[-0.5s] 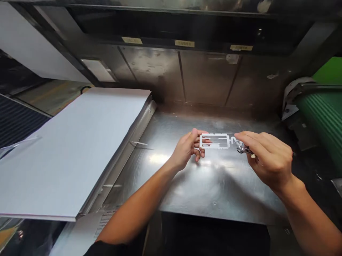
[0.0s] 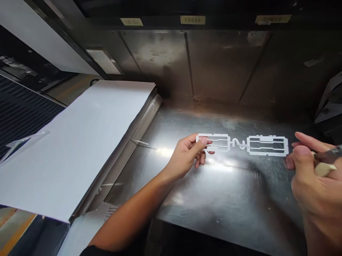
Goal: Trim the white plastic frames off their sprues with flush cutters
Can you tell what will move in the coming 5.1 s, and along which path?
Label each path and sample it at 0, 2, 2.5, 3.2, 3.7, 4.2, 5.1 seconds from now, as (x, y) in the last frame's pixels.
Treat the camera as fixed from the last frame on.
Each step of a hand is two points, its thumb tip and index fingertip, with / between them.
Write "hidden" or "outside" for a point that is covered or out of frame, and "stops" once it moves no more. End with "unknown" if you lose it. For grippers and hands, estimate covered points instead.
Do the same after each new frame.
flush cutters with cream handles: (329, 158) (299, 147) (299, 148) (301, 149) (293, 153) (280, 158) (308, 154)
white plastic frame: (213, 143) (219, 142) (217, 142) (214, 141) (199, 138) (209, 108) (199, 165)
white plastic frame: (267, 146) (269, 148) (268, 149) (269, 149) (250, 156) (237, 148) (258, 155)
white S-shaped plastic sprue: (239, 144) (244, 144) (242, 145) (240, 143) (221, 144) (223, 126) (227, 159)
left hand: (211, 138)/(210, 146) (201, 131)/(214, 141) (200, 131)/(213, 141) (196, 131)/(212, 140) (189, 131)/(198, 137) (226, 155)/(219, 139) (213, 160)/(222, 156)
right hand: (294, 144)/(301, 134) (279, 145)/(276, 148) unknown

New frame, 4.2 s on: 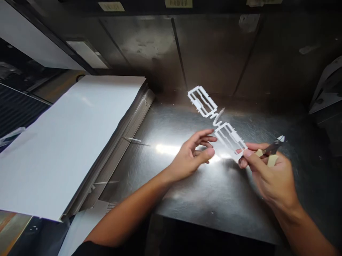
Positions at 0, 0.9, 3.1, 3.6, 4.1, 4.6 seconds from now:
flush cutters with cream handles: (271, 149) (298, 144) hidden (282, 142) (317, 147) (229, 159)
white plastic frame: (202, 102) (195, 161) (195, 157) (199, 156) (205, 152) (203, 150)
white plastic frame: (231, 142) (252, 149) (237, 147) (244, 144) (263, 133) (255, 133)
white S-shaped plastic sprue: (216, 119) (221, 154) (217, 151) (222, 149) (228, 144) (227, 142)
left hand: (217, 149)/(212, 133) (204, 154)/(214, 150) (177, 117)/(211, 147) (184, 121)/(212, 146) (215, 149)/(209, 148) (217, 157)/(208, 144)
right hand: (242, 150)/(243, 147) (273, 147)/(263, 134) unknown

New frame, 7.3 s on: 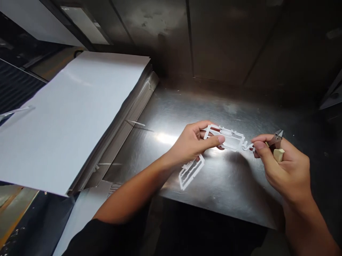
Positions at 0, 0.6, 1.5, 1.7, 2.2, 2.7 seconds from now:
flush cutters with cream handles: (275, 144) (248, 145) (248, 143) (248, 143) (250, 144) (255, 142)
white plastic frame: (191, 171) (198, 173) (200, 175) (200, 175) (201, 176) (173, 161)
white plastic frame: (224, 138) (224, 132) (226, 135) (225, 135) (227, 136) (203, 117)
white S-shaped plastic sprue: (249, 146) (255, 129) (256, 133) (256, 133) (257, 135) (262, 132)
left hand: (232, 144)/(223, 138) (226, 136)/(218, 136) (229, 139)/(220, 139) (229, 140)/(220, 139) (231, 141)/(221, 142) (210, 124)/(220, 125)
right hand: (253, 140)/(252, 141) (249, 147)/(247, 130) (248, 146)/(257, 123) (248, 146)/(261, 121) (248, 146)/(260, 123) (251, 146)/(263, 125)

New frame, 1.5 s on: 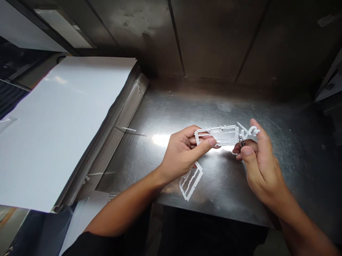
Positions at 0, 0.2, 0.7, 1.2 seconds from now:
flush cutters with cream handles: (242, 143) (241, 143) (244, 144) (250, 141)
white plastic frame: (191, 181) (191, 181) (193, 183) (163, 167)
white plastic frame: (217, 136) (217, 136) (218, 137) (193, 118)
white S-shaped plastic sprue: (248, 132) (248, 132) (250, 134) (257, 130)
left hand: (220, 140)/(212, 141) (221, 141)/(212, 141) (222, 143)/(213, 144) (201, 126)/(211, 126)
right hand: (242, 146)/(250, 120) (241, 146)/(254, 118) (242, 146)/(253, 120) (245, 145)/(258, 122)

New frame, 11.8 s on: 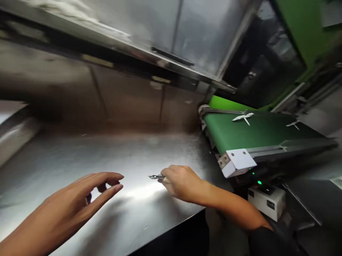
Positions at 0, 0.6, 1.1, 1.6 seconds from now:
flush cutters with cream handles: (158, 177) (252, 112) (247, 113) (212, 141)
pair of white plastic frames on a sprue: (243, 117) (243, 117) (243, 117) (182, 135)
left hand: (134, 178)/(130, 175) (142, 165)/(140, 164) (141, 162)/(140, 161) (143, 164)/(157, 162)
right hand: (165, 182)/(166, 179) (245, 114)/(249, 117) (240, 111)/(244, 115) (199, 140)/(200, 151)

